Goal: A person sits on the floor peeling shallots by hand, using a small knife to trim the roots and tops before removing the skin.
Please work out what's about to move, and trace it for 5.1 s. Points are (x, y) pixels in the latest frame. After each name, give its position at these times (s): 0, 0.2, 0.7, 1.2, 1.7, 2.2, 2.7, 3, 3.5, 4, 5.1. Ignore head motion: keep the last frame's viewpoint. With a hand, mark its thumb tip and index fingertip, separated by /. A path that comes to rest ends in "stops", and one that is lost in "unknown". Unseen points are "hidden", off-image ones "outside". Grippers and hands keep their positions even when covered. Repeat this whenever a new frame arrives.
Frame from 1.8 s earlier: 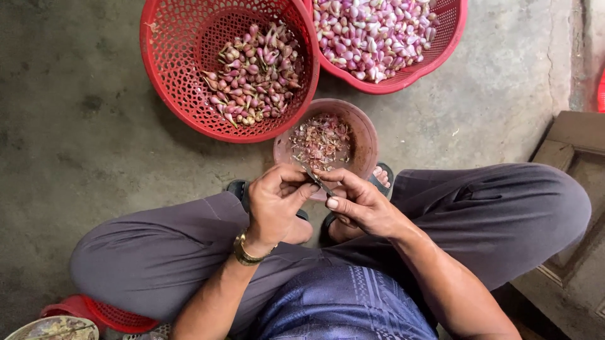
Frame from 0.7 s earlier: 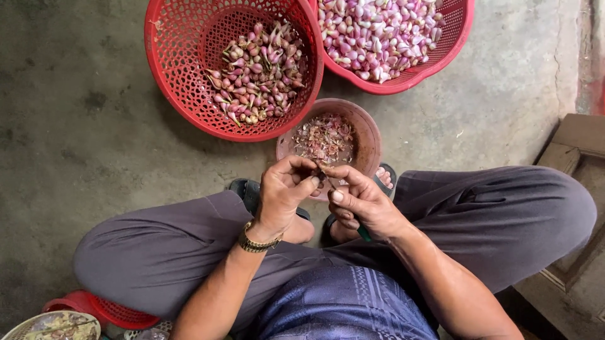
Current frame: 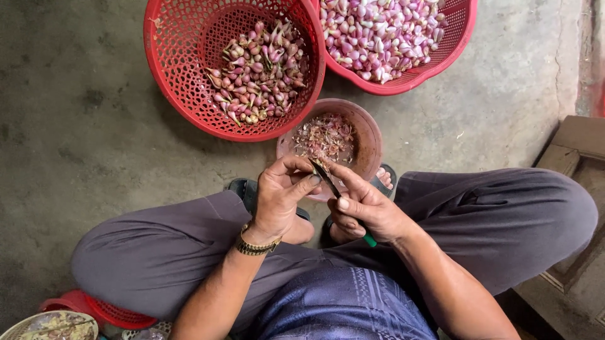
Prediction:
small knife with green handle: (339, 197) (343, 196) (344, 193) (341, 189) (344, 192) (342, 193) (348, 185) (339, 194) (341, 191) (335, 199) (364, 173)
left hand: (320, 177)/(309, 169) (319, 176)/(309, 170) (320, 176)/(309, 171) (321, 176)/(308, 172) (318, 175)/(310, 167) (317, 176)/(309, 162) (315, 171)/(306, 152) (316, 173)/(310, 164) (311, 171)/(305, 165) (314, 173)/(307, 160) (258, 72)/(260, 70)
right hand: (340, 202)/(325, 162) (346, 198)/(328, 163) (347, 195)/(331, 164) (342, 193)/(328, 163) (345, 196)/(333, 168) (340, 197)/(331, 170) (344, 183)/(336, 146) (337, 199)/(323, 163) (341, 194)/(327, 162) (336, 206)/(323, 164) (339, 173)/(343, 183)

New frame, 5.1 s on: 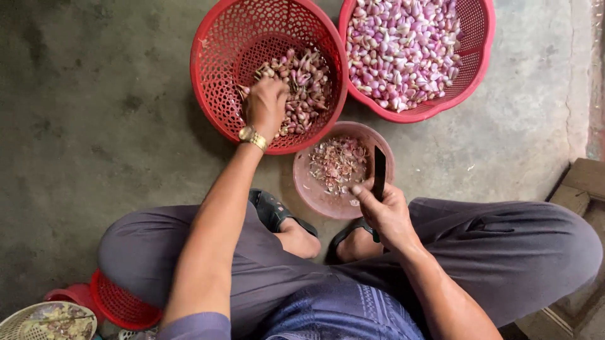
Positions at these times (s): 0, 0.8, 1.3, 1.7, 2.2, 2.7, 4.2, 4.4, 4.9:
small knife with green handle: (378, 191) (354, 203) (357, 199) (363, 190) (362, 193) (354, 207) stops
small shallot: hidden hidden hidden (336, 192) (341, 192) (331, 180) (327, 183) (333, 188) (338, 189)
small shallot: hidden hidden hidden hidden hidden (309, 186) (306, 185) (310, 185) (315, 197)
left hand: (285, 92)/(287, 90) (273, 113)/(274, 106) (272, 111)/(274, 110) (333, 196)/(339, 193) (342, 196)/(343, 184) (335, 185)/(337, 174) (325, 181)/(323, 174) (340, 192)/(329, 183) (344, 194)/(338, 192)
right hand: (355, 188)/(357, 199) (346, 199)/(341, 170) (348, 199)/(346, 167) (341, 195)/(356, 156) (351, 197)/(354, 163) (353, 214)/(343, 174) (353, 220)/(343, 183) (351, 219)/(340, 188) (354, 209)/(343, 187)

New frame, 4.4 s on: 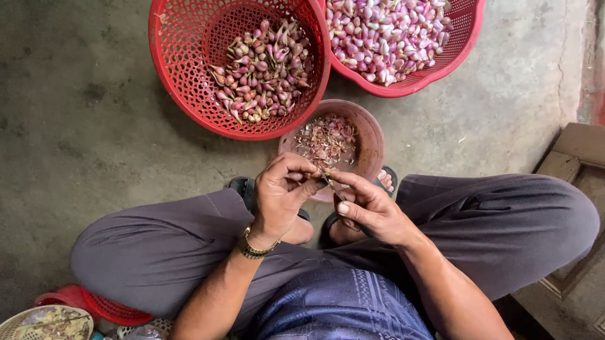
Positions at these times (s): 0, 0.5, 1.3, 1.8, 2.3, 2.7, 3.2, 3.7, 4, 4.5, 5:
small knife with green handle: (341, 200) (345, 199) (344, 195) (349, 190) (357, 186) (361, 186) (352, 189) (335, 196) stops
small shallot: (320, 177) (326, 178) (322, 173) (325, 169) (319, 166) (376, 107) hidden hidden hidden hidden hidden
small shallot: (295, 176) (301, 188) (299, 175) (300, 175) (305, 168) (309, 162) (314, 155) (315, 167) (315, 168) (323, 175) (313, 166)
left hand: (327, 181)/(316, 171) (332, 182)/(325, 181) (319, 176)/(314, 164) (322, 174)/(314, 150) (320, 169)/(314, 167) (370, 107)/(364, 103) (317, 159)/(314, 148) (314, 173)/(311, 160) (317, 177)/(312, 165) (330, 180)/(319, 175) (315, 169)/(309, 159)
right hand: (341, 207)/(328, 175) (344, 197)/(331, 174) (344, 199)/(329, 169) (347, 190)/(335, 163) (354, 176)/(347, 146) (356, 165)/(354, 140) (351, 184)/(341, 151) (338, 204)/(326, 164) (336, 207)/(324, 167) (338, 197)/(326, 169) (340, 204)/(328, 168)

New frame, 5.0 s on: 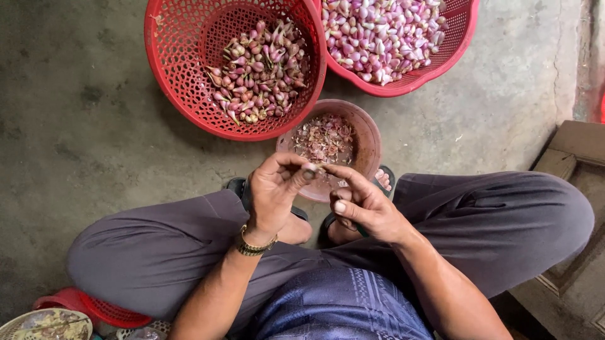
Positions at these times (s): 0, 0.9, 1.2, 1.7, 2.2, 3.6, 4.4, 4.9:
small knife with green handle: (337, 198) (348, 182) (340, 197) (343, 193) (343, 192) (345, 188) (350, 182) (346, 181)
left hand: (313, 171)/(306, 160) (310, 167)/(312, 162) (320, 178)/(313, 162) (320, 175)/(318, 164) (319, 173)/(318, 164) (319, 173)/(317, 162) (334, 108)/(323, 53) (262, 104)/(258, 101)
right hand: (338, 206)/(326, 169) (347, 182)/(340, 159) (339, 202)/(324, 168) (344, 198)/(331, 167) (343, 197)/(329, 167) (344, 192)/(335, 162) (344, 177)/(341, 144) (341, 175)/(337, 144)

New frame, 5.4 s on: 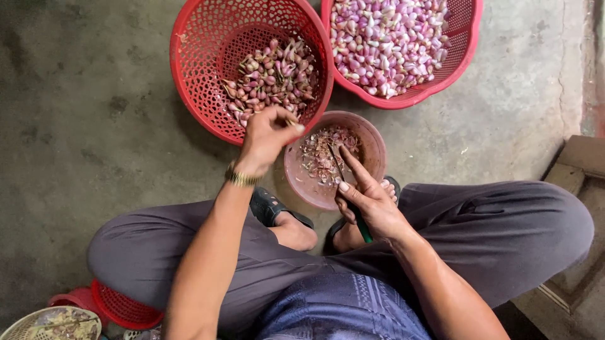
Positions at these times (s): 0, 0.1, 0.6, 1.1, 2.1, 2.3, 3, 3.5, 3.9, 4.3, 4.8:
small knife with green handle: (347, 190) (346, 190) (335, 200) (338, 201) (346, 193) (345, 195) (338, 201) (342, 198) (352, 184) (342, 198) (343, 195)
small shallot: (294, 125) (307, 145) (313, 175) (315, 177) (323, 170) (325, 173) (323, 180) (325, 180) (317, 171) (320, 175) (321, 176)
left hand: (302, 130)/(297, 119) (313, 145)/(307, 138) (312, 182)/(309, 170) (317, 182)/(311, 172) (327, 178)/(323, 170) (323, 177)/(320, 168) (327, 184)/(318, 174) (331, 184)/(323, 173) (308, 168)/(317, 163) (320, 177)/(318, 160) (321, 180)/(317, 163)
right hand: (342, 185)/(341, 148) (344, 187)/(337, 155) (336, 210)/(322, 172) (337, 211)/(321, 176) (345, 198)/(338, 174) (342, 196)/(337, 171) (340, 207)/(329, 174) (341, 199)/(329, 173) (352, 184)/(344, 161) (341, 205)/(327, 169) (343, 201)/(330, 171)

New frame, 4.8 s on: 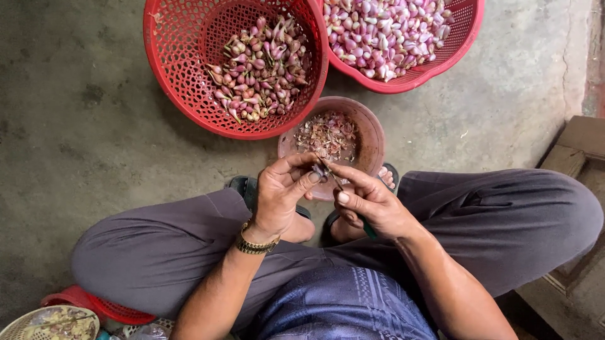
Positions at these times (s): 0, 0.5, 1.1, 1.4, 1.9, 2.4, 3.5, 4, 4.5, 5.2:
small knife with green handle: (342, 191) (346, 186) (345, 186) (346, 186) (355, 178) (355, 182) (334, 195) stops
small shallot: (319, 171) (318, 165) (320, 167) (319, 170) (345, 121) hidden hidden hidden hidden hidden
left hand: (318, 175)/(314, 156) (313, 168)/(314, 155) (318, 171)/(317, 156) (317, 171)/(316, 162) (340, 116)/(343, 103) (254, 100)/(253, 103) (317, 181)/(313, 163) (323, 186)/(312, 172) (325, 181)/(318, 170) (322, 175)/(313, 168)
right hand: (342, 198)/(328, 166) (345, 192)/(334, 160) (345, 189)/(334, 158) (345, 189)/(338, 159) (358, 162)/(346, 144) (336, 187)/(341, 148) (335, 206)/(322, 166) (336, 205)/(322, 168) (338, 195)/(324, 164) (339, 202)/(325, 168)

